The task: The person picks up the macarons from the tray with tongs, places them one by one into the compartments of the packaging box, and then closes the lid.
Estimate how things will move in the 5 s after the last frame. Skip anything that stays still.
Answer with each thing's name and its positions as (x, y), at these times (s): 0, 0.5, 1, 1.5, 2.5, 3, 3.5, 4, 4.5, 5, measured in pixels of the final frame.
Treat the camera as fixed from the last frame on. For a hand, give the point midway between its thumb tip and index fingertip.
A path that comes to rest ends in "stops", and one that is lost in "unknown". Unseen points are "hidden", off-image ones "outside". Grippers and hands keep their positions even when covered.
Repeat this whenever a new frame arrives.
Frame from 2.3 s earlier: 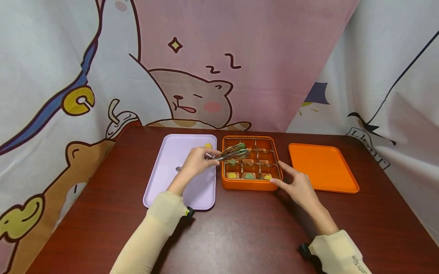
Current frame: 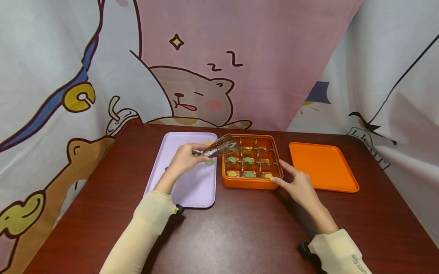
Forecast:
metal tongs: (202, 155) (187, 160) (185, 166) (184, 169) (203, 156) (215, 154) (222, 154) (231, 155) stops
green macaron: (209, 161) (209, 161) (209, 161) (209, 160) (230, 147) (242, 146) (250, 145) (260, 147) (266, 151) (265, 161)
left hand: (213, 153) (197, 159) (193, 166) (194, 169) (213, 156) (225, 155) (232, 154) (242, 155) (248, 157) (245, 153)

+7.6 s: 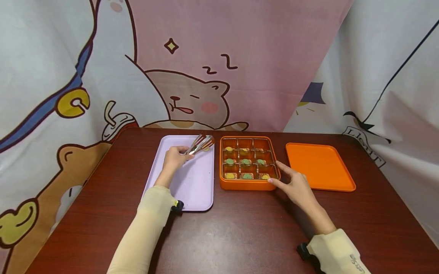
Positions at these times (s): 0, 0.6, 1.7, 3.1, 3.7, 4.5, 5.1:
metal tongs: (186, 155) (184, 157) (187, 153) (215, 148) (226, 148) (233, 149) (220, 147)
yellow macaron: (206, 148) (206, 146) (212, 141) (242, 137) (253, 139) (259, 150) (259, 150)
left hand: (196, 152) (195, 156) (199, 149) (225, 146) (238, 147) (245, 147) (232, 145)

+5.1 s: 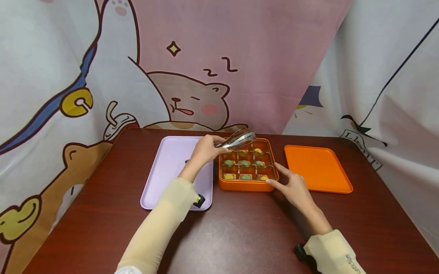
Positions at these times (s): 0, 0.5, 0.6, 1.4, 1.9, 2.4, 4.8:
metal tongs: (220, 148) (197, 149) (190, 150) (151, 167) (150, 168) (148, 173) (148, 173)
orange box lid: (317, 168) (317, 168) (317, 168) (317, 168) (317, 168) (317, 168) (327, 179)
left hand: (232, 145) (207, 148) (201, 149) (160, 167) (159, 168) (160, 157) (305, 184)

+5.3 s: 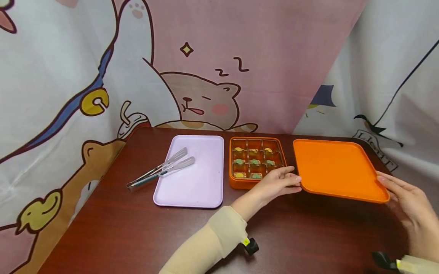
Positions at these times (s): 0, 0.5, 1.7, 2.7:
orange box lid: (338, 170) (296, 155) (258, 154) (258, 158)
left hand: (302, 173) (270, 160) (238, 147) (237, 148)

